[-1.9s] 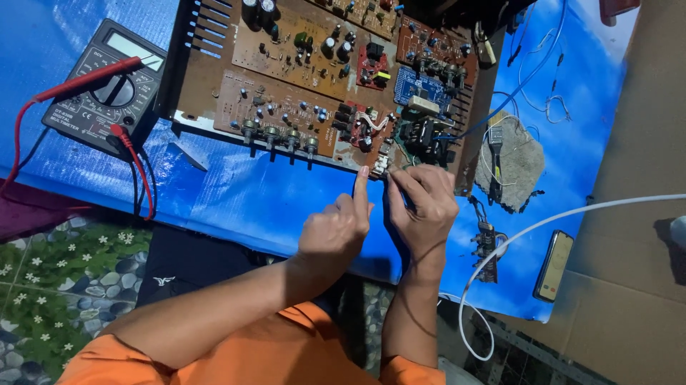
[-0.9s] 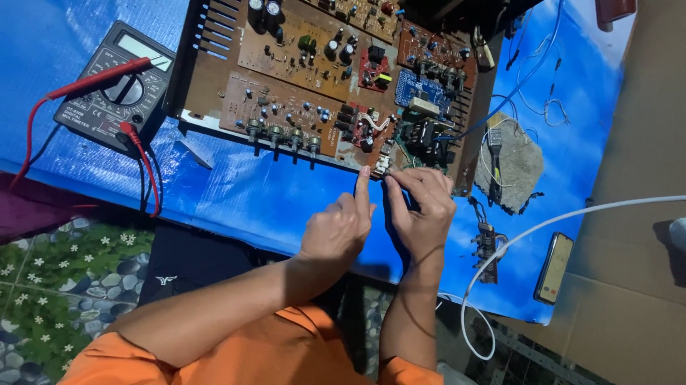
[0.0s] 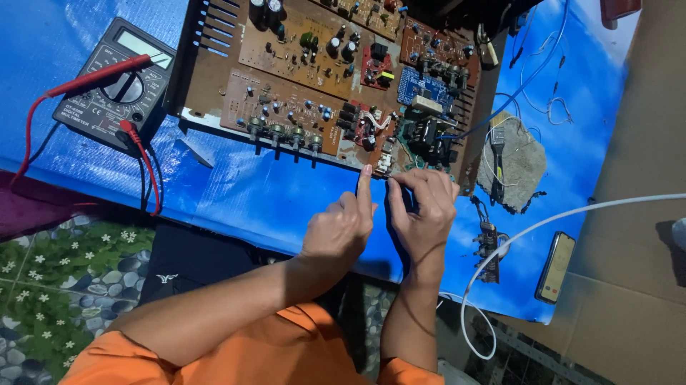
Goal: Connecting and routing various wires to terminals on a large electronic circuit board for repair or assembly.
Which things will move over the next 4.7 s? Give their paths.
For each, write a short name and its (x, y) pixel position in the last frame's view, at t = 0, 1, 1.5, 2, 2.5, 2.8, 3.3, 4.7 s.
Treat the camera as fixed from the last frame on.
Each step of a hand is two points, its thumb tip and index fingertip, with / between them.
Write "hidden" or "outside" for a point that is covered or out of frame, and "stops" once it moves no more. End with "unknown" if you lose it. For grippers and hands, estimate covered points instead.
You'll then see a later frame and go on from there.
left hand: (371, 201)/(369, 164) (370, 201)/(369, 165) (372, 201)/(370, 165) (371, 201)/(369, 166) (371, 201)/(370, 166) (373, 200)/(371, 164) (372, 200)/(372, 164) (375, 218)/(364, 163)

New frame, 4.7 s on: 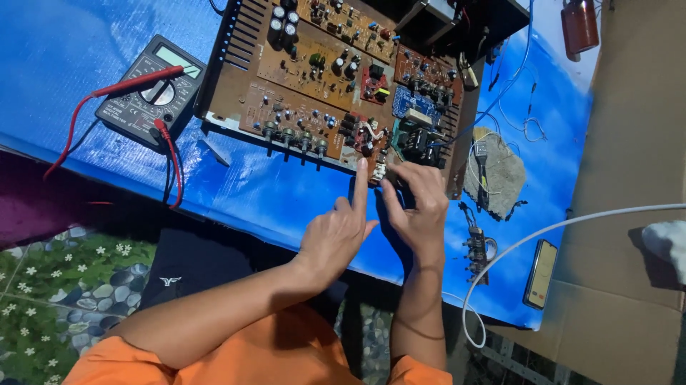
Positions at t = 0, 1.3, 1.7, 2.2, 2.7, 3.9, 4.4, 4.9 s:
short white wire: (387, 168) (407, 205) stops
long white wire: (468, 161) (468, 161) (468, 161) (477, 157) (524, 191) (305, 285) (307, 274) (324, 269)
left hand: (374, 216)/(365, 163) (203, 253)/(179, 253) (216, 236)/(187, 237) (232, 223)/(219, 223) (229, 224)/(217, 225) (266, 309)/(259, 333) (230, 287)/(222, 305) (231, 293)/(206, 310)
right hand: (383, 178)/(389, 165) (419, 195)/(428, 182) (455, 189)/(459, 180) (480, 181)/(490, 174) (533, 184)/(540, 182) (333, 266)/(333, 254) (372, 272)/(372, 259) (404, 256)/(408, 244)

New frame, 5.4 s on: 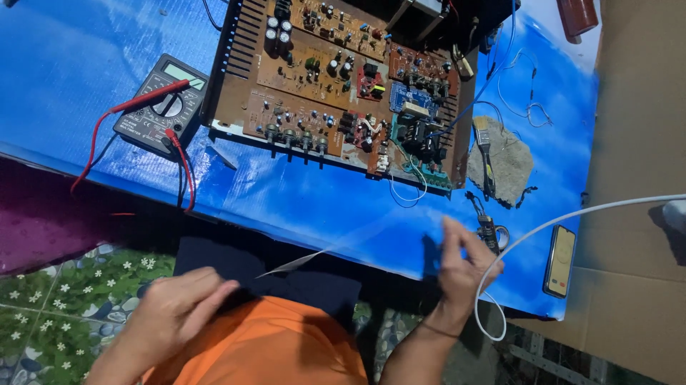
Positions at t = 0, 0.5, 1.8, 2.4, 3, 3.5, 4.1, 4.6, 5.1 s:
long white wire: (322, 252) (329, 241) (346, 221) (356, 237) (351, 225) (378, 231) (388, 207) (381, 205) (374, 199)
left hand: (224, 289)/(203, 307) (274, 296)/(270, 248) (301, 277)/(294, 283) (286, 272)/(282, 271) (286, 263)/(284, 261) (323, 258)/(322, 244) (330, 233)/(337, 209) (328, 224)/(335, 211) (327, 218)/(329, 217)
right hand: (451, 226)/(455, 218) (383, 248)/(382, 239) (403, 219)/(402, 205) (418, 215)/(420, 204) (411, 209)/(415, 199) (426, 195)/(435, 185) (431, 166)/(439, 159) (425, 164)/(426, 163) (422, 158)/(417, 159)

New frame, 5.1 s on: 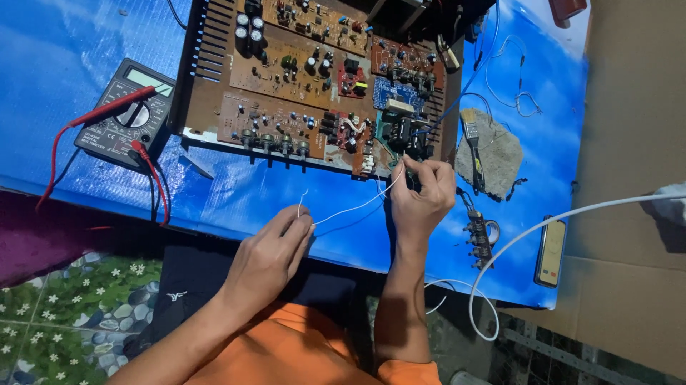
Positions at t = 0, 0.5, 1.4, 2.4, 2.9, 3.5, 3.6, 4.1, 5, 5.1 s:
long white wire: (360, 206) (368, 213) (368, 208) (368, 208) (356, 210) (339, 203) (337, 204) (344, 212) (332, 151) (330, 142)
left hand: (311, 227)/(312, 226) (306, 230)/(323, 217) (307, 230)/(326, 215) (308, 228)/(328, 209) (308, 223)/(328, 198) (307, 211)/(330, 188) (305, 210)/(330, 187) (312, 205)/(333, 190) (300, 221)/(311, 206) (300, 222)/(300, 210)
right hand: (410, 160)/(405, 162) (418, 157)/(412, 161) (417, 156)/(413, 155) (409, 172)/(412, 156) (329, 221)/(325, 215) (346, 206)/(342, 204) (347, 207)/(343, 205) (357, 215)/(352, 213) (339, 155)/(336, 154) (341, 147)/(339, 146)

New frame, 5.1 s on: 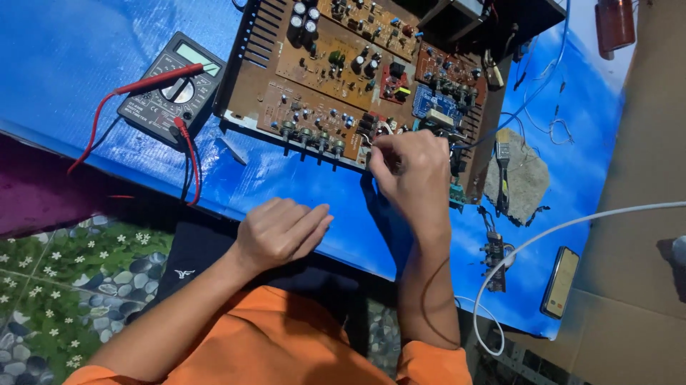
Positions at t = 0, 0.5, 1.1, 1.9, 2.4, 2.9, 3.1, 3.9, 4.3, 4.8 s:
long white wire: (368, 141) (368, 129) (365, 129) (362, 126) (362, 124) (366, 134) (366, 136) (353, 155) (357, 176) (357, 176)
left hand: (327, 218)/(329, 206) (325, 202)/(328, 184) (328, 184)/(321, 146) (332, 186)/(331, 155) (330, 187)/(328, 169) stops
right hand: (378, 147)/(376, 146) (376, 137)/(375, 134) (374, 135)/(370, 133) (370, 133)/(365, 131) (369, 130)/(363, 126) (358, 135)/(364, 125) (354, 141)/(365, 128) (358, 144)/(354, 136) (390, 130)/(384, 123) (439, 120)/(430, 109)

